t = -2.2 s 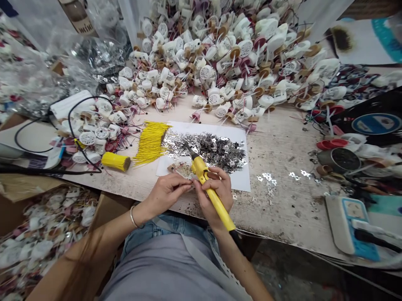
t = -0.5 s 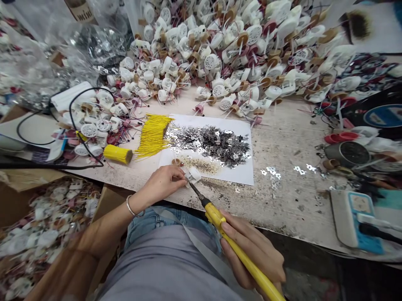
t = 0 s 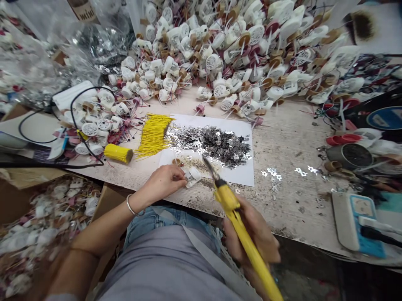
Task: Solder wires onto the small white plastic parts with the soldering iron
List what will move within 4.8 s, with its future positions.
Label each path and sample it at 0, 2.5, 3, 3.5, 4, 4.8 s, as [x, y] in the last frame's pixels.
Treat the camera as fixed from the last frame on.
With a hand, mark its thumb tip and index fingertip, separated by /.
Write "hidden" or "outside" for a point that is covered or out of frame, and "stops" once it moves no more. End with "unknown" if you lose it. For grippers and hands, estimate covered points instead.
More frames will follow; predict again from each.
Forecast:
yellow soldering iron: [242, 234] [180, 150] [256, 187] [252, 187] [232, 171] [207, 182]
white plastic part with brown disc: hidden hidden hidden hidden [200, 152] [189, 172]
right hand: [225, 218]/[235, 213] [170, 139]/[170, 145] [236, 167]/[239, 179] [231, 172]/[237, 180] [213, 164]/[221, 170] [200, 177]/[197, 179]

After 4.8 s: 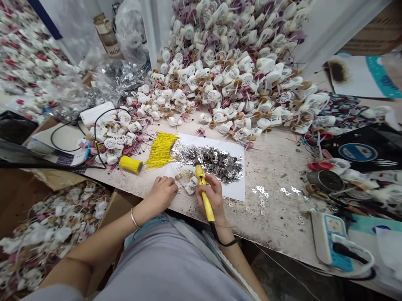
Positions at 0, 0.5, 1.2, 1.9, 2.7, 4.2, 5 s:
yellow soldering iron: [205, 195] [214, 201] [214, 205] [237, 235] [245, 246] [210, 202] [221, 214]
white plastic part with brown disc: [191, 185] [197, 185] [197, 185] [201, 183] [201, 182] [194, 187] [190, 189]
left hand: [176, 193]/[177, 194] [186, 184]/[182, 186] [189, 184]/[185, 185] [193, 188]/[195, 189] [196, 186]/[198, 190] [188, 181]/[190, 183] [186, 173]/[184, 177]
right hand: [200, 190]/[197, 192] [196, 193]/[204, 194] [195, 196]/[205, 197] [225, 226]/[228, 212] [231, 233]/[233, 219] [202, 191]/[201, 194] [212, 208]/[211, 194]

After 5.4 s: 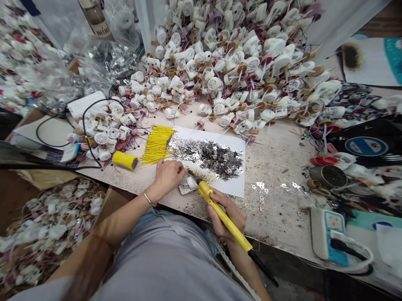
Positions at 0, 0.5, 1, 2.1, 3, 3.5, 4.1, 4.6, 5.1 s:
yellow soldering iron: [222, 215] [220, 213] [204, 198] [236, 204] [234, 220] [235, 221] [236, 222] [233, 224] [230, 225]
white plastic part with brown disc: [188, 185] [188, 185] [188, 185] [194, 191] stops
left hand: [182, 168]/[181, 173] [183, 169]/[183, 173] [185, 170]/[183, 174] [204, 165]/[203, 169] [189, 170]/[188, 174] [191, 170]/[188, 174] [195, 173]/[194, 178] [193, 171]/[193, 173] [192, 171]/[192, 174]
right hand: [210, 205]/[211, 193] [210, 204]/[209, 191] [196, 189]/[196, 192] [223, 189]/[224, 194] [222, 210]/[232, 197] [223, 210]/[232, 198] [225, 211]/[228, 198] [222, 215]/[223, 203] [220, 215]/[221, 203]

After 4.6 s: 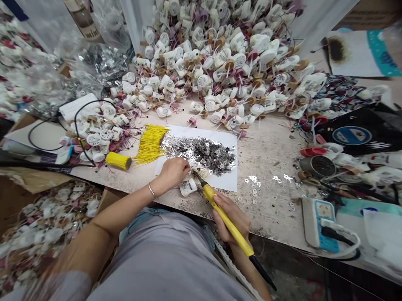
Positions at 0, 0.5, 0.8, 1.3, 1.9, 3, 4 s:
yellow soldering iron: [225, 217] [222, 218] [222, 218] [226, 214] [201, 195] [207, 197] [224, 244]
white plastic part with brown disc: [188, 187] [188, 187] [188, 187] [187, 188] [184, 187] [188, 181] [188, 178]
left hand: [187, 168]/[187, 170] [185, 169]/[186, 172] [185, 168]/[186, 172] [183, 170]/[183, 170] [183, 169]/[187, 166] [184, 183]/[187, 184] [178, 184]/[179, 191]
right hand: [215, 209]/[214, 197] [213, 209]/[212, 197] [213, 209]/[212, 197] [214, 205]/[222, 194] [193, 189]/[192, 192] [195, 186]/[197, 191] [214, 230]/[210, 219]

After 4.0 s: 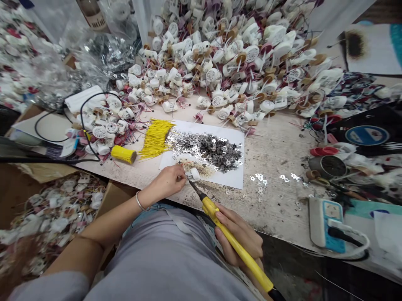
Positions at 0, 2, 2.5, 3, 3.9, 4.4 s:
yellow soldering iron: [231, 239] [217, 184] [220, 194] [219, 195] [216, 182] [208, 179]
white plastic part with pink disc: [203, 102] [203, 102] [202, 100] [206, 100] [187, 184] [185, 176]
left hand: [183, 179]/[184, 186] [109, 189]/[111, 188] [206, 102]/[198, 104] [212, 100]/[199, 101] [192, 189]/[200, 181] [173, 188]/[175, 191]
right hand: [219, 226]/[217, 214] [209, 174]/[208, 176] [210, 181]/[210, 185] [209, 183]/[208, 187] [195, 178]/[202, 179] [191, 175]/[198, 175]

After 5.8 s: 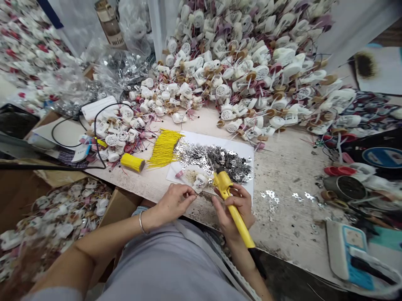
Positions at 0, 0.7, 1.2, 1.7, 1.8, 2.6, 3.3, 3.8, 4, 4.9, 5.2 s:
yellow soldering iron: [233, 210] [229, 215] [220, 201] [236, 227] [246, 244] [249, 253] [211, 205] [230, 218] [233, 222] [234, 228] [236, 227]
white plastic part with pink disc: [200, 182] [200, 182] [199, 184] [200, 183] [200, 183] [201, 183] [190, 190] [191, 187] [192, 185] [189, 192] [188, 193]
left hand: [195, 198]/[195, 200] [192, 200]/[192, 199] [193, 192]/[192, 195] [191, 186]/[191, 190] [192, 186]/[192, 189] [194, 185]/[194, 189] [184, 179]/[187, 180] [190, 170]/[189, 170] [193, 170]/[192, 173] [190, 175]/[190, 179] [191, 175]/[190, 179]
right hand: [211, 197]/[220, 202] [213, 200]/[218, 208] [201, 193]/[212, 197] [222, 214]/[230, 201] [229, 228]/[235, 215] [232, 236]/[233, 222] [202, 195]/[200, 197] [217, 207]/[228, 194] [219, 210]/[235, 197] [221, 216]/[219, 203] [221, 214]/[224, 200]

